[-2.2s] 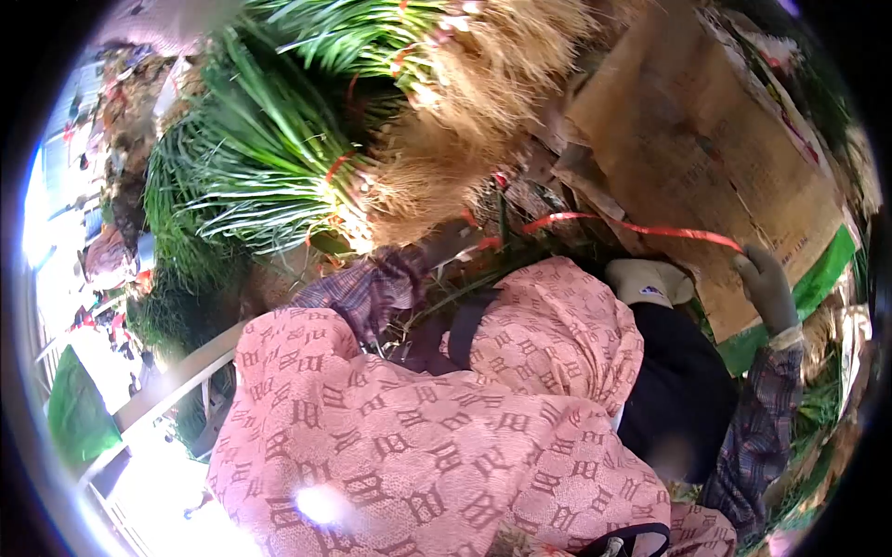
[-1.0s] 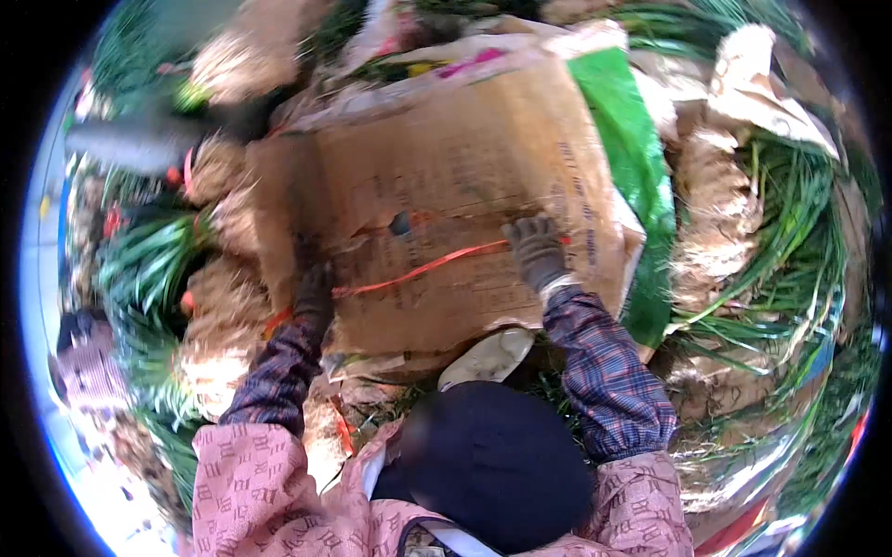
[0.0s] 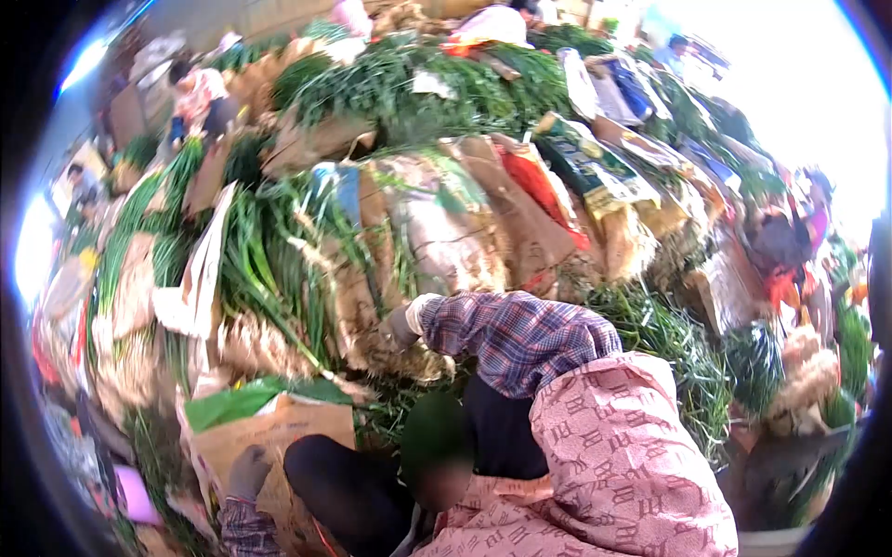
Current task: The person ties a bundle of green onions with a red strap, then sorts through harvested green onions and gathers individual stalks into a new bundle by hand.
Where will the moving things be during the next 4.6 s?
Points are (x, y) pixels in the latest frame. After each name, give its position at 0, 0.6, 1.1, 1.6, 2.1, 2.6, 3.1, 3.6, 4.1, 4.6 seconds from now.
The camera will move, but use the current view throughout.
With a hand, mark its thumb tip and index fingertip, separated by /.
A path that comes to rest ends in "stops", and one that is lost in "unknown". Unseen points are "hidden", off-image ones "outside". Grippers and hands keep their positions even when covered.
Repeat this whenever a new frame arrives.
green and yellow woven sack: (592, 167) (599, 162) (570, 177) (583, 168) (444, 184) (511, 198) (398, 246) stops
armful of loose green onions: hidden hidden (605, 203) (609, 230) (418, 203) (416, 223) (395, 224) (405, 219) (418, 214) (417, 221)
left hand: (266, 461)/(260, 450) (534, 153)/(528, 172) (536, 181)/(530, 184) (517, 163)/(512, 154) (329, 218)/(327, 220) (272, 314)/(261, 315) (327, 275)/(326, 282) (359, 274)/(362, 275) (434, 267)/(419, 265) (369, 278)/(338, 280)
right hand: (401, 343)/(389, 335) (623, 182)/(622, 184) (668, 210)/(680, 211) (610, 163)/(608, 163) (487, 178)/(482, 173) (555, 211)/(553, 208) (416, 249)/(395, 222) (463, 220)/(461, 184) (479, 268)/(469, 231) (507, 227)/(505, 205)

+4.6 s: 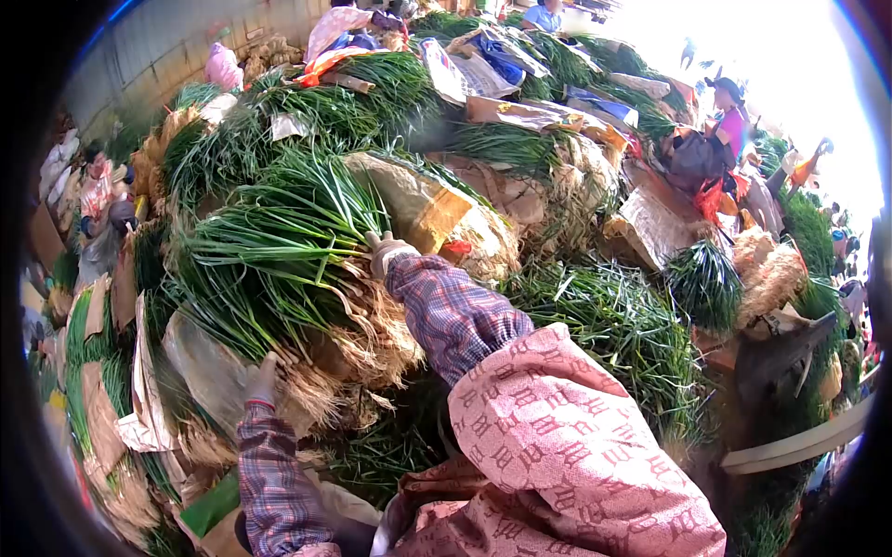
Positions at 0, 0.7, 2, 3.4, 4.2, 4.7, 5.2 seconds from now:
green and yellow woven sack: (216, 376) (451, 161) (391, 170) (391, 170) (410, 200) (201, 384) (201, 384)
armful of loose green onions: (300, 278) (318, 220) stops
brown and yellow paper sack: (544, 118) (544, 118) (544, 118) (630, 145) (555, 149) stops
white and blue paper-lined sack: (499, 188) (480, 177) (462, 168) (471, 171) (451, 159) (457, 164) (467, 189)
small batch of green onions: (516, 148) (516, 148) (516, 148) (516, 148) (516, 148) (516, 148) (503, 196)
left hand: (270, 355)/(248, 363) (447, 164)/(449, 161) (468, 194)/(459, 195) (497, 178)/(480, 185) (420, 187)/(413, 178) (487, 168)/(471, 180) (465, 157)/(465, 152)
right hand: (378, 260)/(371, 237) (514, 195)/(539, 180) (484, 183)/(487, 177) (688, 157)/(693, 149) (467, 173)/(487, 166) (469, 190)/(471, 188) (535, 211)/(536, 209)

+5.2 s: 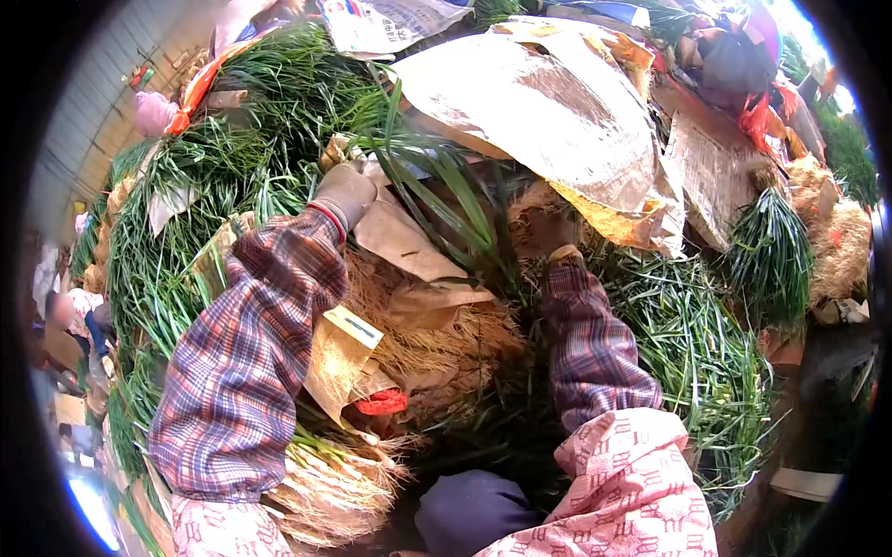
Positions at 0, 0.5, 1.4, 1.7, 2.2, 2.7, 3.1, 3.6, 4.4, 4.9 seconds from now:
armful of loose green onions: (307, 466) (307, 466) (198, 535) (205, 485) stops
white and blue paper-lined sack: (397, 230) (329, 252) (353, 203) stops
small batch of green onions: (474, 202) (474, 194) (187, 462) hidden hidden hidden hidden hidden hidden hidden
hand-sized bunch of green onion stalks: hidden hidden hidden hidden (205, 536) outside outside outside outside outside
left hand: (361, 189)/(365, 171) (248, 237)/(255, 220) outside (231, 527)/(237, 515) (236, 555)/(237, 547) outside outside outside outside outside
right hand: (535, 222)/(536, 211) (521, 238)/(533, 225) (226, 536)/(225, 518) (259, 540)/(228, 519) (230, 498)/(191, 465) outside (259, 555)/(262, 545) (248, 555)/(253, 551) outside outside

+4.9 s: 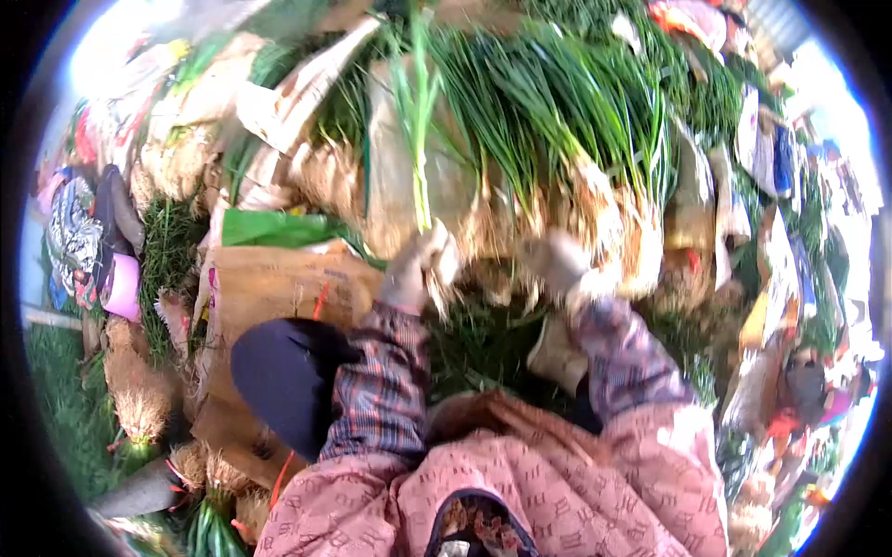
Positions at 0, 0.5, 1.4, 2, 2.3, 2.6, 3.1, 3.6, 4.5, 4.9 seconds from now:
hand-sized bunch of green onion stalks: (421, 174) (379, 225) (341, 234) (440, 164) (433, 197) (365, 178) (407, 226) (416, 207) (415, 196) (414, 185)
left hand: (436, 222)/(440, 245) (390, 254)/(387, 276) (356, 264)/(364, 289) (465, 203)/(473, 214) (453, 236)/(460, 248) (397, 207)/(412, 228) (448, 246)/(454, 262) (435, 238)/(446, 251) (446, 216)/(459, 224) (444, 206)/(455, 212)
right hand: (521, 252)/(523, 236) (611, 379)/(611, 370) (582, 376)/(580, 351) (697, 429)/(705, 420) (518, 220)/(529, 221) (511, 158)/(513, 160) (464, 214)/(465, 227) (518, 175)/(516, 178) (484, 181)/(488, 187) (475, 167)/(487, 176)

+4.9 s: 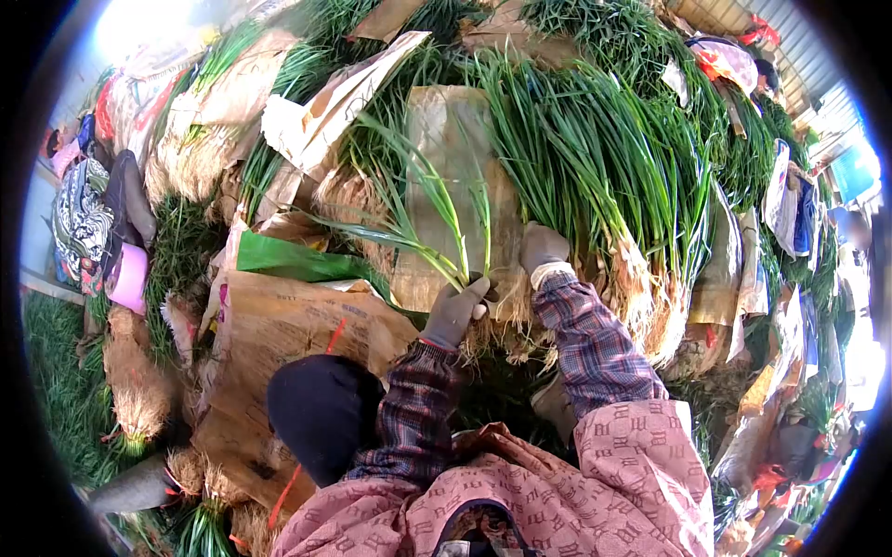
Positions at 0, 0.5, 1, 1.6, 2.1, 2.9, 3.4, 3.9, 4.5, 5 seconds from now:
hand-sized bunch of green onion stalks: (453, 251) (459, 248) (461, 256) (459, 252) (446, 250) (457, 279) (480, 280) (440, 264) (468, 255) (469, 267)
left hand: (484, 279)/(493, 284) (489, 283)/(498, 287) (492, 294)/(490, 294) (493, 292)/(493, 296) (446, 283)/(464, 280) (476, 321)/(486, 332) (501, 319)/(507, 329) (458, 282)/(471, 300) (507, 284)/(511, 308) (497, 298)/(505, 307)
right hand: (515, 227)/(525, 236) (503, 261)/(509, 236) (608, 157)/(594, 169) (527, 224)/(536, 233) (490, 223)/(473, 234) (490, 257)/(500, 248) (531, 245)/(518, 250) (566, 330)/(570, 328) (554, 282)/(558, 275) (520, 289)/(525, 272)

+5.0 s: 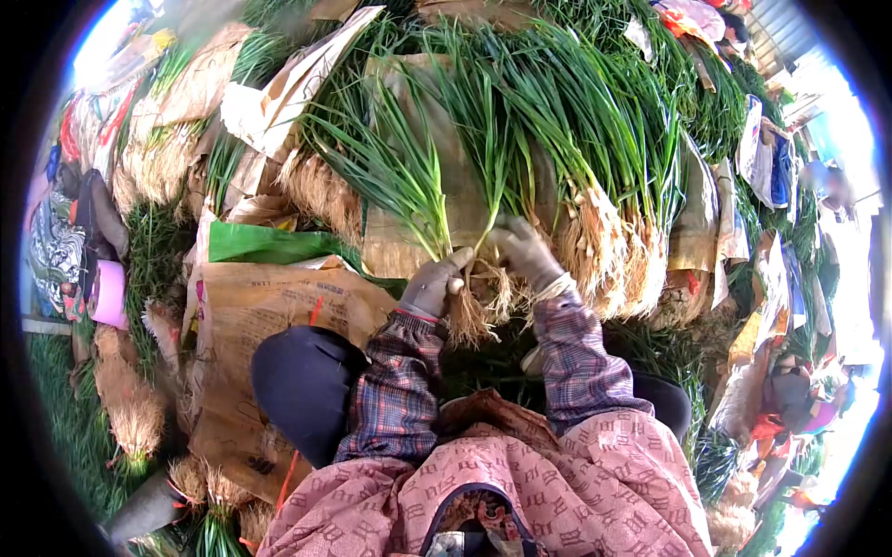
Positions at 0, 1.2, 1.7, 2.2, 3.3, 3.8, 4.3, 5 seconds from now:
hand-sized bunch of green onion stalks: (435, 223) (412, 215) (423, 219) (419, 212) (380, 215) (436, 223) (413, 212) (435, 223)
left hand: (466, 252)/(476, 260) (440, 240)/(442, 245) (455, 251)/(453, 254) (447, 256)/(438, 260) (404, 234)/(419, 235) (482, 272)/(481, 244) (450, 241)/(459, 250) (465, 266)/(473, 257)
right hand: (489, 240)/(494, 225) (442, 215)/(445, 217) (496, 210)/(485, 206) (470, 207)/(496, 194) (514, 252)/(530, 241) (484, 202)/(492, 210) (512, 197)/(525, 194) (466, 227)/(480, 217)

